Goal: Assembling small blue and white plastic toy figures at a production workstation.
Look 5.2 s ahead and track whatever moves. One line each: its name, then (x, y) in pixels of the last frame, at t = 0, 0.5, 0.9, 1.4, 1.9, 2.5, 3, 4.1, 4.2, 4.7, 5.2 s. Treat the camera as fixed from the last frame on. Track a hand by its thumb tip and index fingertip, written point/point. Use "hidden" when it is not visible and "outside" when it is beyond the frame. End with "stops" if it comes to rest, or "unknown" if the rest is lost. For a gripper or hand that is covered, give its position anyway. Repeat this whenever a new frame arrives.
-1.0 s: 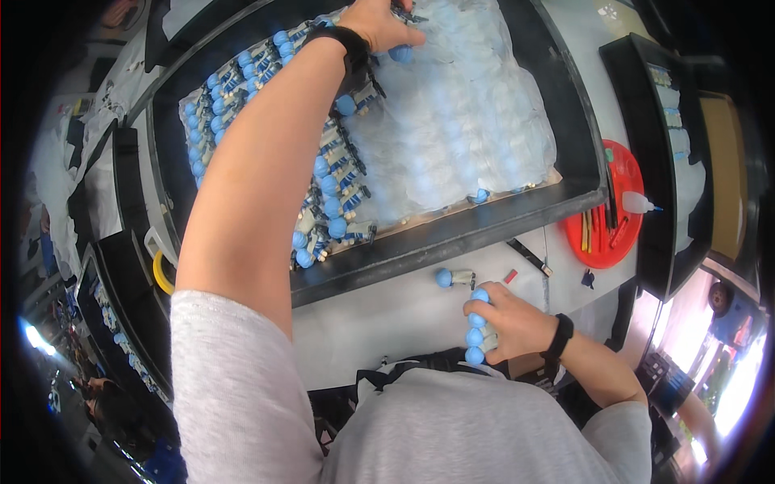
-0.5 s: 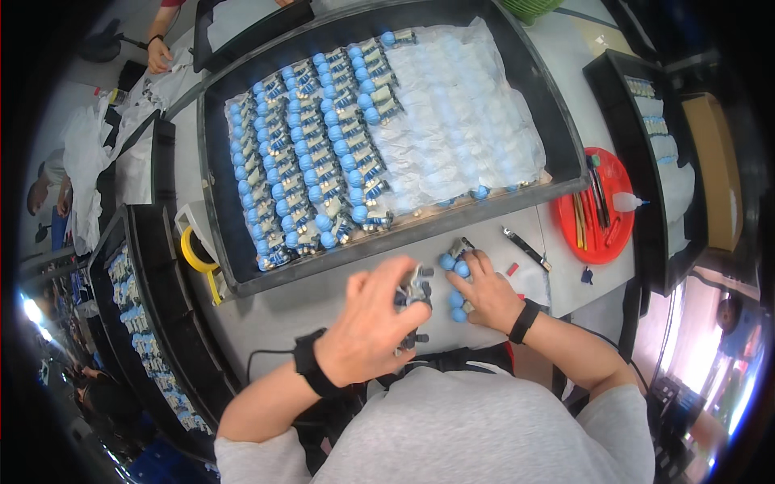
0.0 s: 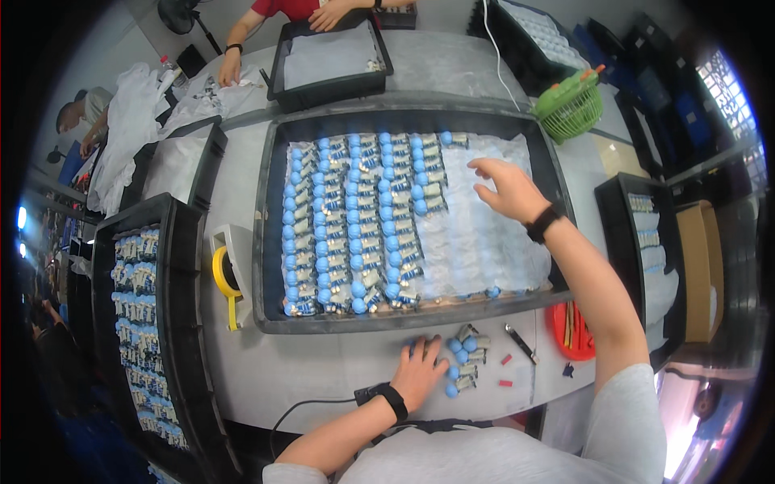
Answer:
bunch of blue and white toy figures: (429, 197) (429, 197) (421, 234) (409, 291) (395, 356) (388, 355) stops
bunch of blue and white toy figures: (454, 139) (455, 144) (450, 138) (419, 155) (421, 156) (448, 155) (465, 372) (471, 365) stops
left hand: (426, 382)/(440, 359) (427, 266)/(435, 224) (434, 215)/(447, 181) (435, 215)/(454, 193) (382, 394)/(409, 355) (394, 367)/(409, 336) (424, 402)/(437, 361) (406, 302)/(420, 260) (408, 303)/(420, 261) stops
right hand: (479, 189)/(472, 169) (462, 149)/(461, 140) (457, 145)/(450, 130) (432, 169)/(413, 137) (435, 171)/(409, 137) (456, 185)/(448, 133) (478, 382)/(464, 352) (452, 247)/(439, 228) (435, 232)/(418, 211) (412, 231)/(393, 209) (411, 231)/(398, 209)

